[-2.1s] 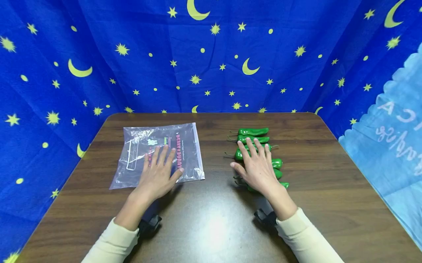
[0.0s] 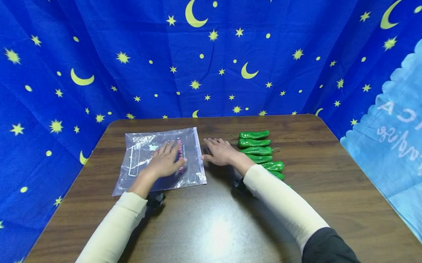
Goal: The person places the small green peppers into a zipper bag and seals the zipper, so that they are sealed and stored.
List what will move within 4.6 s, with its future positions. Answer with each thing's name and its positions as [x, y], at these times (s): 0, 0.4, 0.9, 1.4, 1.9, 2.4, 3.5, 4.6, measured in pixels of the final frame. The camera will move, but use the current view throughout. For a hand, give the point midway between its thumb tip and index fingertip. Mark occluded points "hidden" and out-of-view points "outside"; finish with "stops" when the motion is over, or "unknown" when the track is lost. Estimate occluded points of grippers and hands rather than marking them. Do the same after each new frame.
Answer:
right hand: [201, 148] [200, 149] [199, 150] [199, 151] [199, 151] [198, 152] [195, 149] [192, 150]

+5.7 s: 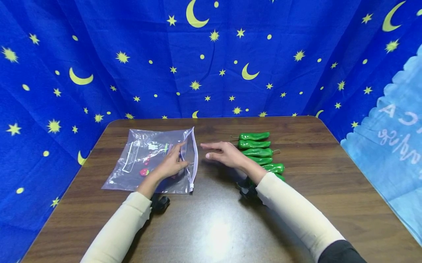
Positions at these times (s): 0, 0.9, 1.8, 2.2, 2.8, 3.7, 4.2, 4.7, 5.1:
small green pepper: hidden [262, 193] [262, 193] [262, 193] [262, 193] [267, 195] [267, 193] [255, 183] [240, 169]
left hand: [185, 153] [181, 152] [178, 150] [178, 148] [181, 147] [182, 149] stops
right hand: [202, 150] [216, 152] [228, 156] [237, 167] [260, 183] [271, 198] [271, 196] [259, 185] [243, 171]

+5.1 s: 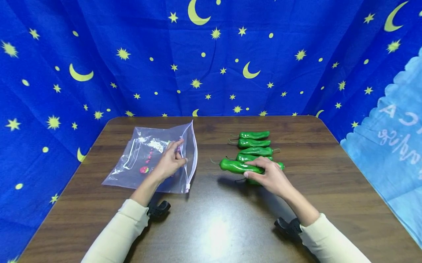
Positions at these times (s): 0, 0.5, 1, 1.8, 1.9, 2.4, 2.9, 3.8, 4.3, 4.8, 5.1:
small green pepper: [240, 167] [222, 160] [209, 155] [197, 153] [196, 152] [190, 151] [188, 152] [186, 157] stops
right hand: [243, 170] [224, 161] [211, 156] [196, 152] [195, 151] [189, 150] [194, 151] [203, 152] [227, 157] [248, 168] [259, 171]

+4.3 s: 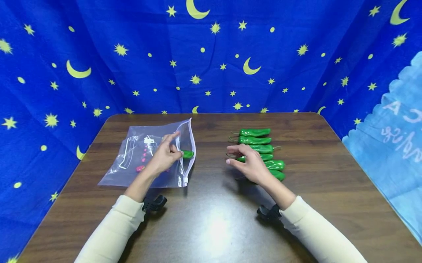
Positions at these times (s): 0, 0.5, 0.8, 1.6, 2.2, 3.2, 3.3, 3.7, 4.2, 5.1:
plump green pepper: [276, 175] [276, 175] [276, 175] [266, 177] [267, 180] [257, 173] [252, 171] [239, 168] [227, 163] [217, 160]
right hand: [226, 155] [248, 166] [259, 170] [273, 175] [276, 180] [265, 175] [261, 173] [248, 169] [236, 164] [224, 161]

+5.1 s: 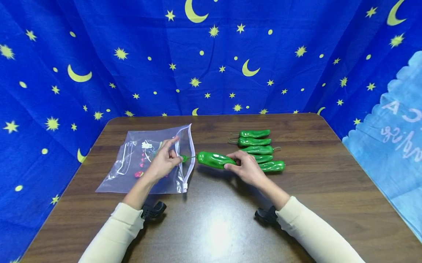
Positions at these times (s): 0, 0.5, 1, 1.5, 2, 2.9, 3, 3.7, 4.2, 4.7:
small green pepper: [183, 159] [151, 155] stops
plump green pepper: [216, 161] [206, 161] [198, 159] [192, 160] [189, 161] [186, 163] stops
right hand: [223, 162] [213, 162] [203, 160] [196, 160] [190, 160] [205, 160] [208, 160] [235, 157] [257, 158] [273, 161]

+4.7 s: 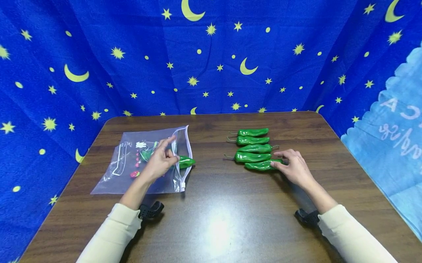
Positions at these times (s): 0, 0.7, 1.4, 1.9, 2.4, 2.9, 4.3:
slender green pepper: [263, 166] [264, 166] [262, 168] [255, 165] [245, 162] [221, 164] [198, 164]
right hand: [271, 159] [276, 165] [274, 168] [271, 166] [263, 163] [242, 163] [215, 162]

